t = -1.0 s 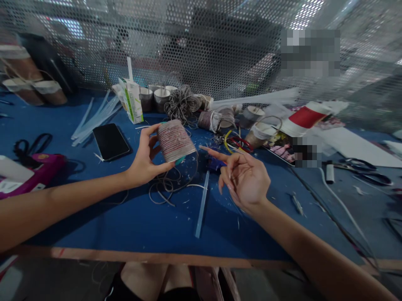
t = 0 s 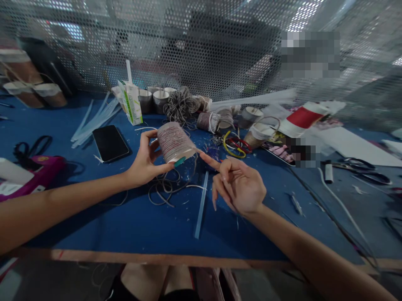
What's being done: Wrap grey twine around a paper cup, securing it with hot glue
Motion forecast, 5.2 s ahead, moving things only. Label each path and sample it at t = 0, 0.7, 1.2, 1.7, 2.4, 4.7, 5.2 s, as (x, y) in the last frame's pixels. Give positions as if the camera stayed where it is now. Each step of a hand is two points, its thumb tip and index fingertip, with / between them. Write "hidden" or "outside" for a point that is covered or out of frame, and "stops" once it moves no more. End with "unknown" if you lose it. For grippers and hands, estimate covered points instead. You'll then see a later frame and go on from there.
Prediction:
twine-wrapped paper cup: (177, 143) (175, 140) (175, 141) (184, 157) (183, 152) (169, 136) (169, 137)
blue hot glue gun: (213, 159) (213, 159) (213, 159) (213, 159) (213, 159) (225, 166) (231, 166)
left hand: (175, 166)/(162, 135) (175, 166)/(160, 133) (175, 167)/(159, 135) (177, 182)/(176, 137) (178, 170)/(172, 129) (171, 156)/(156, 128) (172, 156)/(156, 129)
right hand: (238, 153)/(229, 182) (250, 152)/(237, 174) (241, 152)/(231, 178) (189, 187)/(207, 135) (198, 183)/(209, 129) (201, 172)/(210, 184) (208, 171)/(221, 189)

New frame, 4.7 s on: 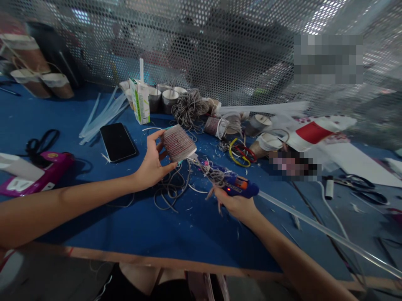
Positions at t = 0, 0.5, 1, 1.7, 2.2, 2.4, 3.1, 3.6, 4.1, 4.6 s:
twine-wrapped paper cup: (178, 143) (178, 143) (178, 144) (179, 144) (184, 147) (185, 148) (187, 153) (187, 152) (188, 152) (190, 155)
blue hot glue gun: (234, 181) (238, 179) (240, 175) (224, 167) stops
loose grey twine strand: (172, 186) (172, 186) (172, 186) (172, 186) (172, 186) (175, 191) (178, 191) (177, 191) (178, 192) (178, 199)
left hand: (179, 163)/(166, 134) (179, 163)/(166, 134) (180, 163)/(165, 135) (180, 164)/(165, 134) (183, 169)/(171, 136) (184, 170)/(172, 137) (181, 172)/(177, 139) (182, 172)/(176, 139) (184, 173)/(176, 140) (181, 180)/(178, 139)
right hand: (208, 182)/(215, 195) (214, 180)/(225, 199) (217, 176)/(220, 190) (218, 178)/(232, 161) (237, 182)/(204, 183) (266, 156)/(224, 190) (252, 152)/(225, 155) (236, 155)/(218, 157) (227, 158)/(215, 160) (214, 171)/(223, 154)

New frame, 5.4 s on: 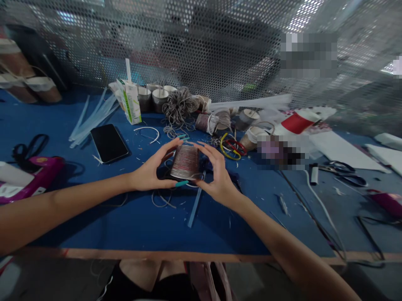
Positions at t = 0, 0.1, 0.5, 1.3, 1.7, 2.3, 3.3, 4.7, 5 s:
twine-wrapped paper cup: (186, 162) (186, 162) (185, 162) (166, 137) stops
blue hot glue gun: (208, 165) (208, 165) (208, 165) (208, 165) (214, 163) (250, 152) (214, 177) (225, 172) (216, 165)
left hand: (177, 184)/(179, 138) (177, 182)/(180, 138) (178, 178)/(181, 139) (172, 159)/(148, 129) (171, 157)/(151, 128) stops
right hand: (190, 176)/(196, 144) (189, 177)/(196, 144) (192, 174)/(198, 146) (213, 162)/(217, 153) (222, 171)/(219, 162) (236, 144)/(231, 154) (202, 180)/(208, 186) (213, 176)/(218, 184) (211, 170)/(219, 174)

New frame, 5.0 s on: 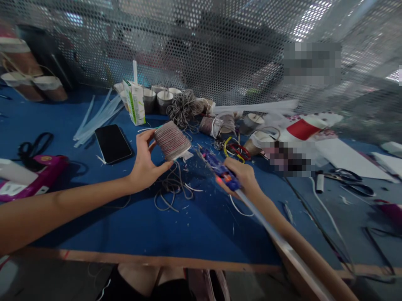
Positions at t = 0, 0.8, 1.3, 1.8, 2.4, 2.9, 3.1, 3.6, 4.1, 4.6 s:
twine-wrapped paper cup: (172, 141) (177, 148) (180, 151) (179, 151) (179, 150) (181, 151) (181, 151) (181, 151) (184, 157) (185, 158)
left hand: (174, 161)/(156, 132) (177, 166)/(167, 132) (177, 169)/(172, 135) (176, 168)/(172, 135) (177, 168)/(171, 134) (178, 169)/(172, 136) (177, 169)/(171, 135) (177, 169)/(171, 136) (177, 171)/(176, 140) (176, 171)/(177, 142)
right hand: (215, 174)/(223, 178) (212, 178)/(204, 187) (225, 161)/(220, 165) (218, 162)/(207, 157) (216, 163)/(206, 157) (212, 166)/(205, 158) (210, 166)/(205, 158) (208, 167)/(206, 158) (207, 170)/(211, 172) (208, 171)/(210, 181)

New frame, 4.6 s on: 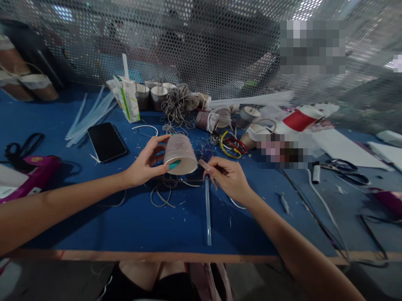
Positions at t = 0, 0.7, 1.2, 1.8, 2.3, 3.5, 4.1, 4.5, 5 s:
twine-wrapped paper cup: (180, 154) (181, 151) (186, 159) (185, 164) (186, 162) (177, 148) (188, 160) (191, 158) (193, 156)
left hand: (171, 167)/(171, 137) (171, 168)/(170, 136) (175, 178)/(181, 136) (176, 182)/(181, 140) (176, 184)/(185, 141) (174, 167)/(170, 131) (169, 148)/(168, 135) (165, 140)/(160, 150) (170, 149)/(162, 149)
right hand: (203, 165)/(206, 176) (215, 151)/(211, 152) (189, 181)/(198, 140) (193, 178)/(193, 145) (193, 176)/(196, 144) (194, 172)/(198, 156) (196, 174)/(199, 141) (199, 169)/(201, 141) (202, 166)/(206, 142)

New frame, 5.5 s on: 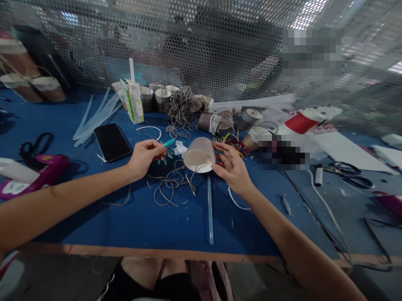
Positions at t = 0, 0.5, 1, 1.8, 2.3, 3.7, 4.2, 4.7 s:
twine-wrapped paper cup: (200, 156) (204, 153) (206, 153) (209, 150) (209, 150) (210, 150) (205, 154) (191, 164)
left hand: (170, 145)/(161, 149) (173, 146)/(168, 148) (175, 148)/(171, 153) (168, 138)/(162, 156) (176, 158)/(169, 159) (177, 155)/(170, 162) (182, 161)/(176, 138) (181, 164)/(173, 170)
right hand: (209, 163)/(212, 144) (215, 161)/(214, 144) (216, 157)/(215, 145) (219, 152)/(214, 147) (219, 152)/(213, 148) (221, 151)/(215, 150) (218, 150)/(211, 155) (199, 159)/(190, 166)

